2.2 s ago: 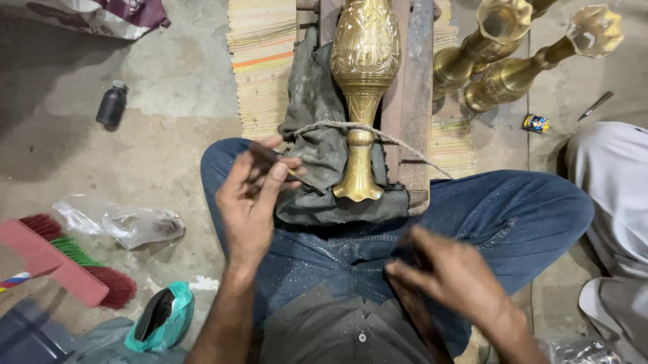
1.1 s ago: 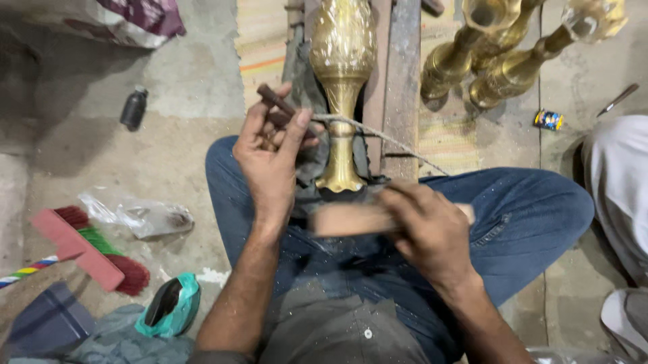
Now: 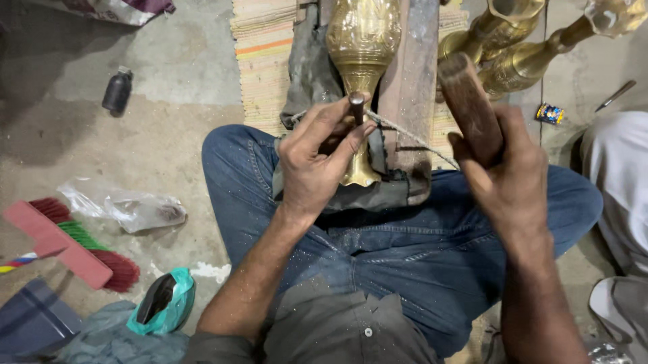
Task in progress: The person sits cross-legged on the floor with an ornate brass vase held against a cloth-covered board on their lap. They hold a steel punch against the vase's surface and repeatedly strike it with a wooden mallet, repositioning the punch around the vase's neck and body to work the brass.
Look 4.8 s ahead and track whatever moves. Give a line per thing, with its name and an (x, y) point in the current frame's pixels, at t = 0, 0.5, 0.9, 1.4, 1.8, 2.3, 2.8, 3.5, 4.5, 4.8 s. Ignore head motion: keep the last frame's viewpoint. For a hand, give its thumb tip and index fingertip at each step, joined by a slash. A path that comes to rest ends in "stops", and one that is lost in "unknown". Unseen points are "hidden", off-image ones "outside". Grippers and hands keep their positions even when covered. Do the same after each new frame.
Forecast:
steel punch: (357, 109) (363, 115) (367, 115) (365, 119) (362, 118) (358, 116) (359, 118) (358, 117) (354, 113) (357, 125)
wooden mallet: (478, 121) (458, 71) (464, 54) (460, 68) (440, 87) (452, 66) (443, 65) (446, 60) (435, 58) (427, 86)
left hand: (367, 130)/(354, 94) (372, 131)/(359, 103) (371, 135)/(361, 105) (373, 135)/(360, 113) (368, 131)/(353, 108) (366, 134)/(353, 104) (367, 136)/(354, 107) (366, 137)/(353, 112) (364, 135)/(349, 105) (365, 137)/(354, 109)
right hand: (453, 146)/(480, 111) (460, 84)/(469, 50) (480, 74)/(489, 46) (466, 91)/(485, 59) (473, 82)/(483, 53) (464, 86)/(480, 44) (463, 92)/(470, 58) (465, 84)/(479, 55) (466, 89)/(473, 61) (464, 90)/(473, 66)

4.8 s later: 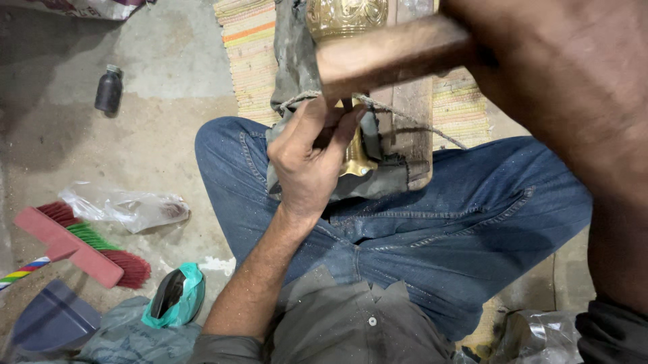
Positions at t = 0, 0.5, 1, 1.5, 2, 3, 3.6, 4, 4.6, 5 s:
steel punch: (347, 103) (345, 98) (343, 92) (347, 100) (342, 93) (344, 91) (344, 93) (347, 101) (346, 90) (349, 88)
wooden mallet: (420, 51) (412, 56) (422, 25) (414, 45) (422, 21) (425, 15) (517, 9) (415, 52) (408, 22) (469, 15)
right hand: (462, 52)/(470, 21) (456, 53)/(459, 19) (448, 48)/(465, 0) (460, 47)/(468, 25) (446, 49)/(455, 14) (443, 58)/(462, 19) (450, 40)/(450, 31) (454, 41)/(458, 21) (447, 40)/(462, 27) (446, 53)/(458, 31)

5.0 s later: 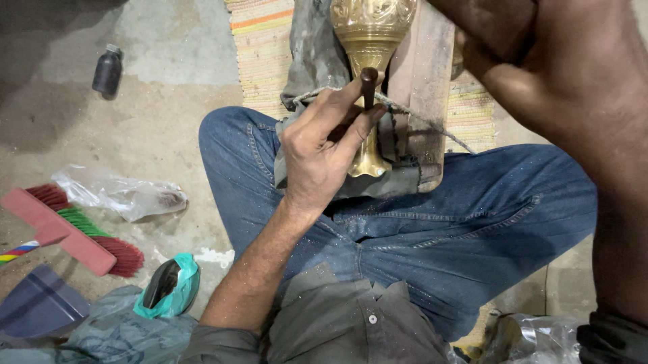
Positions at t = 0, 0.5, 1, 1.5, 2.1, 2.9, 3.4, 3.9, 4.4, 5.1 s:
steel punch: (369, 89) (371, 91) (371, 94) (368, 85) (364, 91) (370, 102) (367, 98) (369, 110) (364, 111) (364, 105)
wooden mallet: (496, 25) (441, 52) (444, 50) outside (468, 33) (496, 4) (516, 2) (447, 62) (450, 61) (452, 29)
left hand: (377, 117)/(366, 78) (378, 115)/(373, 84) (378, 116)/(370, 81) (377, 117)/(367, 78) (373, 122)/(361, 96) (375, 130)/(366, 99) (373, 127)/(365, 90) (376, 132)/(369, 108) (372, 133)/(364, 99) (373, 136)/(365, 113)
right hand: (469, 61)/(484, 40) (464, 51)/(489, 38) (476, 55)/(472, 48) (485, 14)/(495, 13) (469, 62)/(478, 3) (460, 55)/(467, 6) (459, 55)/(475, 18) (462, 71)/(468, 33) (466, 70)/(471, 36) (454, 69)/(463, 35)

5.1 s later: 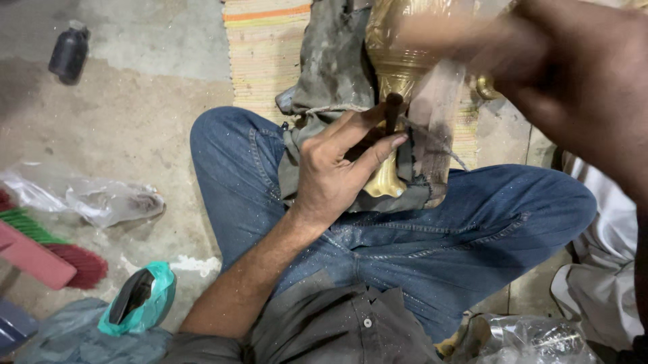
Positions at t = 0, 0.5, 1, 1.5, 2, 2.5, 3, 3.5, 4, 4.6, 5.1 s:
steel punch: (392, 113) (394, 116) (392, 127) (391, 127) (393, 116) (397, 116) (398, 116) (397, 125) (321, 110) (392, 110) (407, 119)
wooden mallet: (491, 45) (500, 39) (464, 82) (468, 81) (500, 49) (557, 28) (515, 36) (480, 79) (425, 193) (400, 194) (491, 120)
left hand: (398, 146)/(392, 121) (397, 147)/(391, 125) (399, 150)/(394, 128) (398, 148)/(394, 128) (399, 150)/(393, 126) (399, 150)/(396, 118) (400, 151)/(397, 118) (401, 153)/(397, 123) (340, 130)/(336, 101) (398, 144)/(394, 96) (404, 150)/(401, 110)
right hand: (486, 85)/(503, 54) (474, 84)/(485, 61) (475, 88)/(474, 52) (484, 90)/(491, 60) (476, 92)/(476, 58) (494, 65)/(512, 58) (482, 75)/(498, 57) (498, 105)/(506, 78) (433, 210)/(439, 169) (404, 211)/(417, 183) (473, 142)/(499, 110)

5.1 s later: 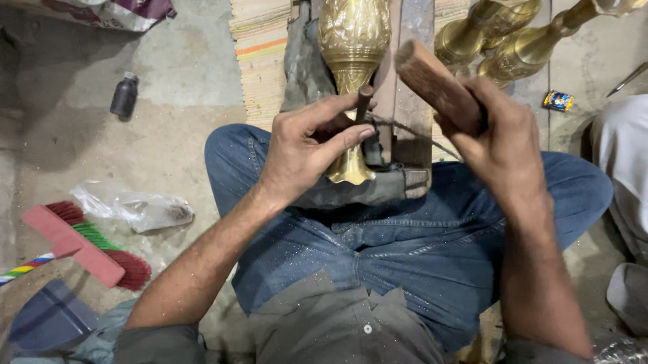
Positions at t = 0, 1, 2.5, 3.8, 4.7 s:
wooden mallet: (454, 99) (441, 83) (433, 73) (491, 63) (448, 81)
right hand: (441, 123)/(459, 87) (459, 99)/(465, 68) (454, 87)/(468, 71) (447, 89)/(451, 72) (445, 100)/(460, 74)

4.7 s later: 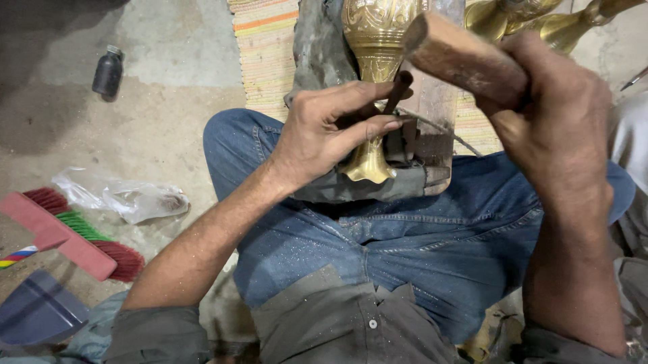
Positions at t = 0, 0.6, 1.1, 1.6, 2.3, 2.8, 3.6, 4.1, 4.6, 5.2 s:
wooden mallet: (486, 69) (480, 78) (477, 74) (486, 61) (508, 50) (536, 38) (477, 66) (525, 42) (481, 69) (544, 39)
right hand: (480, 90)/(502, 62) (490, 92)/(509, 80) (489, 100)/(505, 64) (487, 86)/(508, 61) (487, 72)/(508, 46) (479, 82)/(497, 63) (483, 88)/(504, 59) (501, 67)/(526, 51) (501, 93)/(513, 67) (496, 72)/(499, 40)

